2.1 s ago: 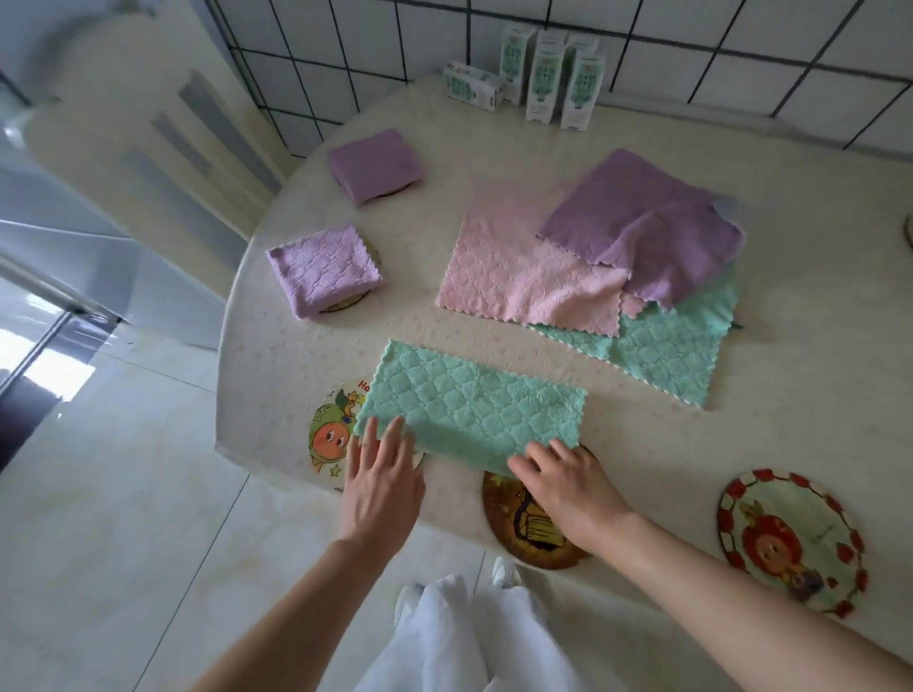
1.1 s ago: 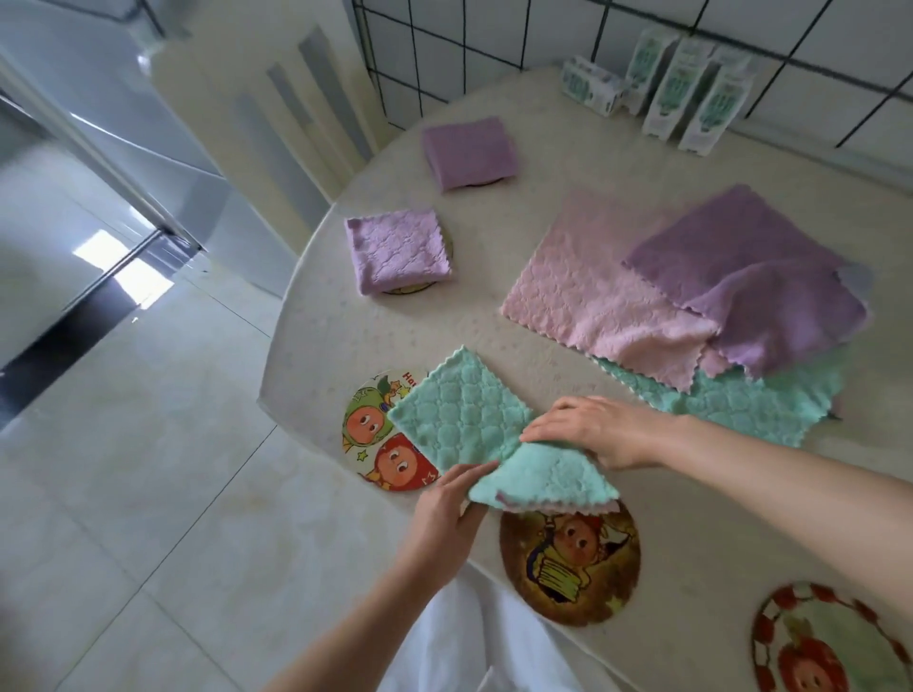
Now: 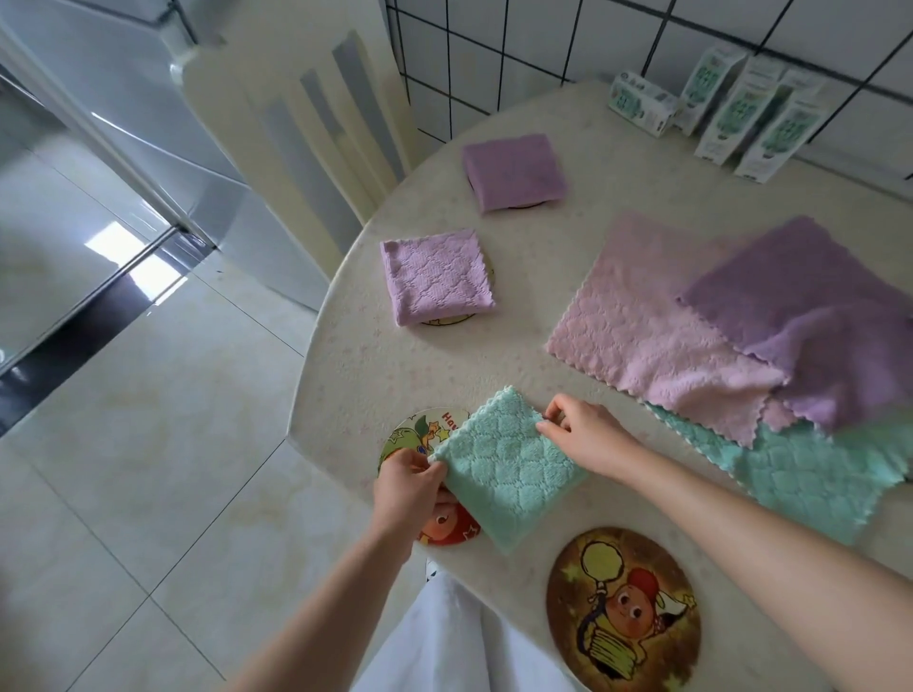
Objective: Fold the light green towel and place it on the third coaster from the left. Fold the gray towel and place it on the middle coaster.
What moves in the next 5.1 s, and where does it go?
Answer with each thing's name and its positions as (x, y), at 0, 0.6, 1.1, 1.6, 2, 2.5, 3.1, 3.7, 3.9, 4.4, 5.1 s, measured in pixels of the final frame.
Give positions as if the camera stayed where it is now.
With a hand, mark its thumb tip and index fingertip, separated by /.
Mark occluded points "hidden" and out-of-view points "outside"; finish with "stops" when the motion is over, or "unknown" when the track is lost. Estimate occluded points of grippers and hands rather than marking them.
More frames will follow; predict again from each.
light green towel: (508, 465) (510, 467) (460, 469) (440, 476) (460, 493) stops
gray and purple two-sided towel: (807, 322) (807, 322) (807, 322) (807, 322) (807, 322) (807, 322) (818, 305) (889, 265) outside (807, 379) (673, 609)
left hand: (441, 463)/(435, 469) (439, 450)/(433, 451) (401, 425)/(395, 423) (382, 434)/(384, 421) (491, 374)/(505, 361) (690, 358)/(709, 347) (800, 382)/(801, 355) (822, 189)/(837, 188) outside (713, 372)/(738, 363) (558, 681)/(568, 658)
right hand: (536, 420)/(547, 421) (557, 465)/(581, 451) (517, 492)/(525, 472) (503, 498)/(519, 498) (632, 482)/(633, 475) (826, 437)/(830, 434) (910, 383)/(908, 382) outside outside outside outside

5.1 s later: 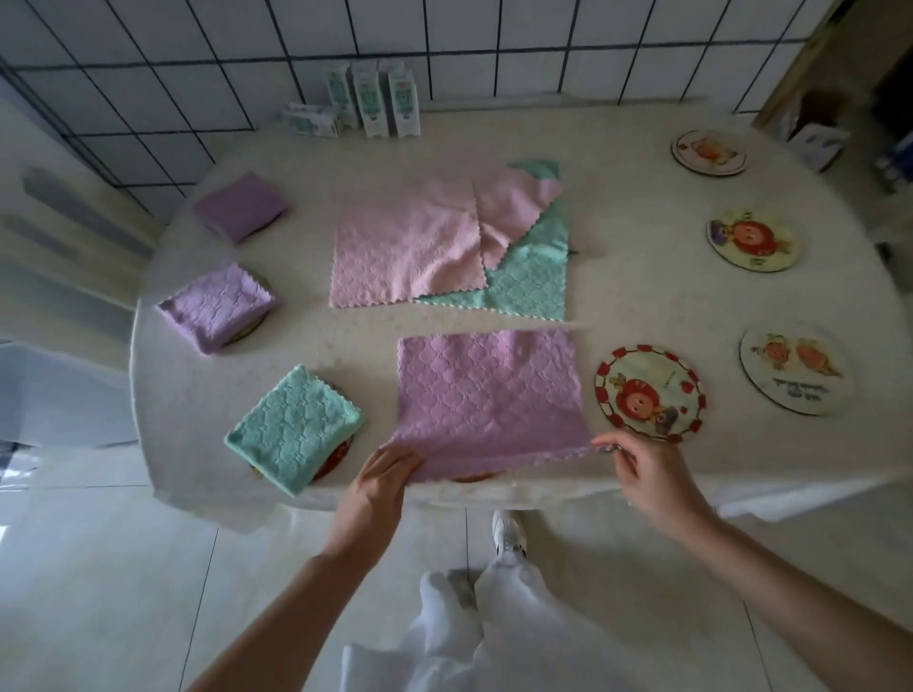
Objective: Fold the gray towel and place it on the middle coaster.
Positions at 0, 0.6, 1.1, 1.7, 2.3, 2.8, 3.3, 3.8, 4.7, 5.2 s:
gray and purple two-sided towel: (489, 402) (495, 404) (490, 408) (491, 400) (490, 394) (490, 393) (488, 401) (488, 413) (459, 414) (455, 416)
left hand: (412, 470)/(423, 461) (393, 393)/(394, 384) (393, 378)/(396, 377) (387, 375)/(385, 366) (459, 469)/(458, 425) (424, 483)/(404, 430) (545, 456)/(535, 416) (518, 459)/(525, 423) (397, 423)/(395, 429) (408, 418)/(390, 421)
right hand: (620, 459)/(597, 446) (594, 382)/(601, 384) (571, 362)/(577, 360) (590, 352)/(595, 346) (598, 471)/(556, 434) (603, 447)/(568, 425) (582, 444)/(562, 436) (574, 376)/(511, 395) (453, 358)/(459, 356) (464, 373)/(478, 358)

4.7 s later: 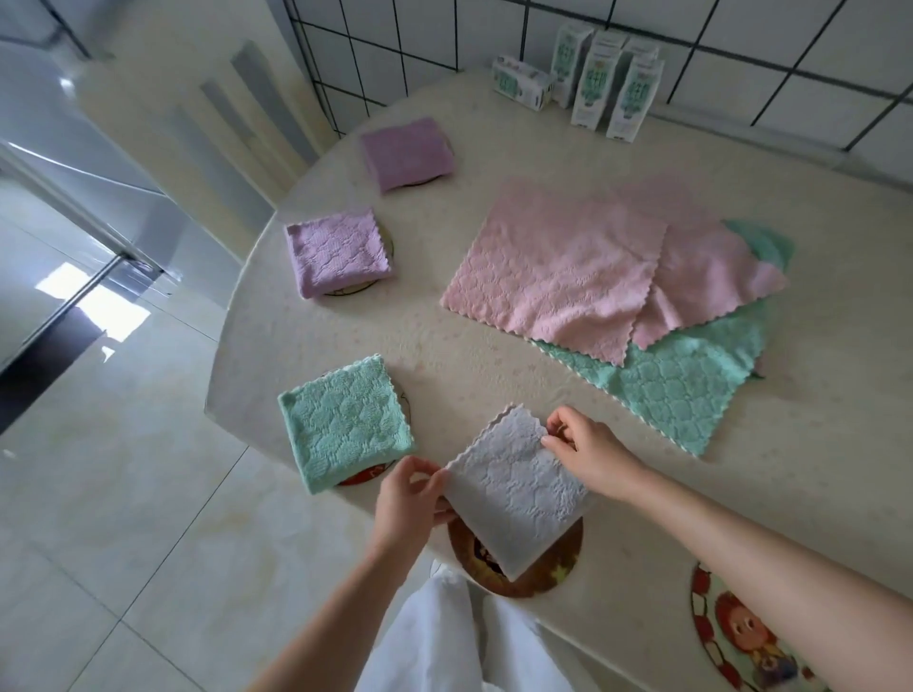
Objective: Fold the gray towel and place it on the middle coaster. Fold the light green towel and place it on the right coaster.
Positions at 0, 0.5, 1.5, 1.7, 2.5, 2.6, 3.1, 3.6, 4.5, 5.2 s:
gray and purple two-sided towel: (516, 488) (510, 485) (517, 516) (509, 523) (502, 512) stops
light green and pink two-sided towel: (559, 271) (559, 271) (559, 271) (559, 271) (559, 271) (559, 271) (559, 271) (557, 259) (592, 181) (744, 349)
left hand: (445, 476)/(440, 480) (459, 476)/(439, 468) (465, 496)/(454, 487) (452, 503)/(445, 492) (448, 449)/(462, 427) (461, 422)/(474, 404) (531, 344)/(557, 318) (555, 342)/(571, 314) (497, 151)/(515, 141) (669, 432)/(695, 409)
right hand: (541, 437)/(549, 438) (545, 464)/(570, 451) (578, 536)/(587, 532) (578, 553)/(580, 545) (658, 511)/(662, 514) (664, 482)/(666, 484) (615, 360)/(609, 346) (609, 322)/(613, 322) (710, 157)/(706, 156) outside

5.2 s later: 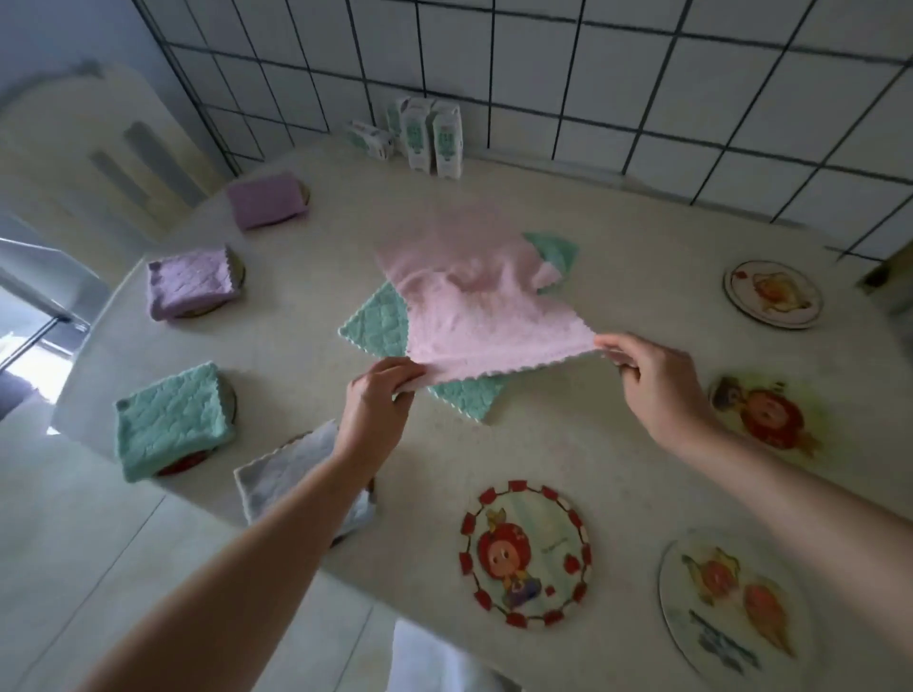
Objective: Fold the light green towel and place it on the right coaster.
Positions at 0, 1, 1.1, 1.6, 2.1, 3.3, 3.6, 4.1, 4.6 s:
light green and pink two-sided towel: (492, 325) (541, 497) (538, 492) (531, 486) (531, 485) (528, 477) (528, 477) (535, 488) (529, 509)
left hand: (407, 391)/(423, 369) (440, 506)/(440, 510) (437, 480)/(437, 489) (433, 448)/(436, 457) (431, 440)/(428, 450) (478, 583)/(469, 521) (469, 576)/(456, 518) (509, 569)/(497, 511) (569, 621)/(573, 581)
right hand: (630, 368)/(600, 340) (658, 504)/(657, 512) (649, 474)/(645, 480) (630, 444)/(635, 464) (626, 438)/(632, 447) (672, 594)/(617, 534) (653, 571)/(611, 529) (631, 584)/(603, 570) (623, 575)/(600, 564)

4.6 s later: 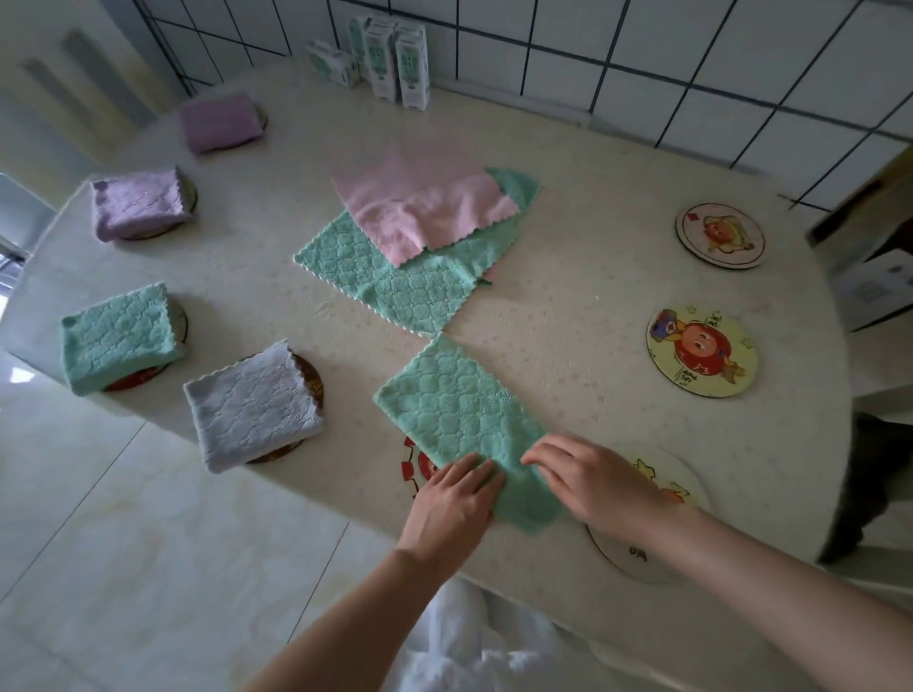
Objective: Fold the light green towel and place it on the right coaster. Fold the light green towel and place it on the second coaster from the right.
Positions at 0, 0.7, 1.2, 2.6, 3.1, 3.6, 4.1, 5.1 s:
light green and pink two-sided towel: (471, 424) (475, 425) (449, 408) (450, 405) (449, 407) (453, 393) (467, 462) (466, 452)
left hand: (496, 515)/(503, 481) (461, 479)/(481, 455) (425, 415)/(435, 431) (416, 412)/(411, 380) (392, 392)/(382, 382) (400, 384)/(394, 380) (409, 441)/(404, 430) (389, 328)/(399, 322)
right hand: (542, 468)/(524, 460) (560, 423)/(501, 423) (490, 391)/(516, 392) (494, 387)/(512, 373) (495, 395)/(512, 393) (500, 396)/(505, 398) (520, 473)/(524, 468) (549, 358)/(550, 357)

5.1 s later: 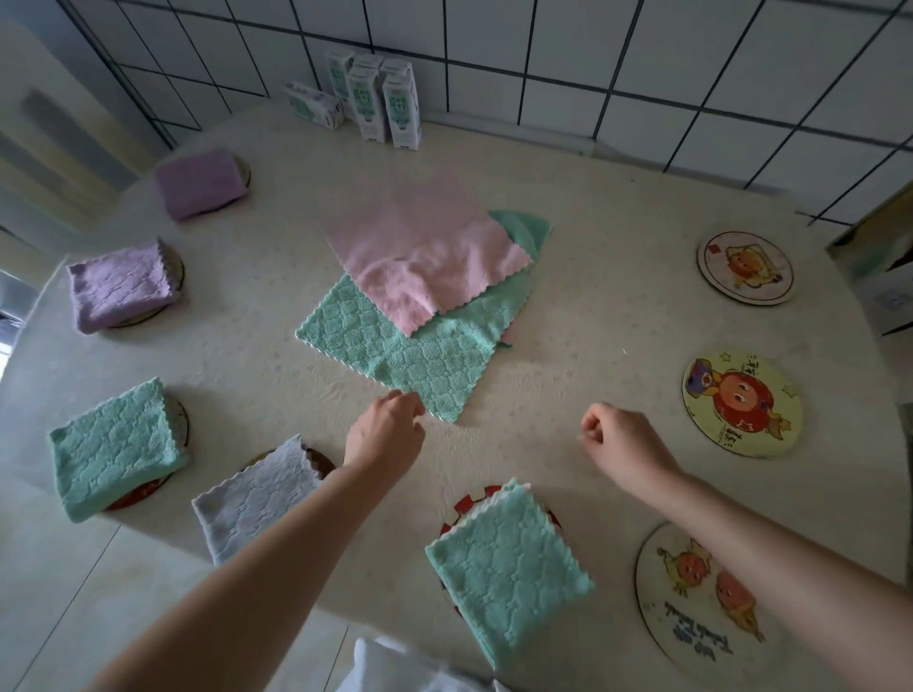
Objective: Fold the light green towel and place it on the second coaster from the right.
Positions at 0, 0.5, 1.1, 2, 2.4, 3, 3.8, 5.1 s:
light green and pink two-sided towel: (425, 253) (425, 253) (418, 250) (493, 162) (600, 316) (667, 456) (628, 429) (623, 414)
left hand: (409, 417)/(419, 407) (432, 322)/(431, 281) (408, 317)/(415, 286) (380, 166)/(401, 141) (531, 382)/(553, 363) (623, 578)/(639, 548) (546, 435)/(553, 436) (550, 399)/(525, 383)
right hand: (586, 436)/(586, 434) (522, 287)/(507, 268) (514, 270)/(490, 259) (604, 110)/(576, 104) (750, 335)/(726, 325) (835, 512)/(818, 500) (708, 354)/(702, 350) (721, 370)/(713, 365)

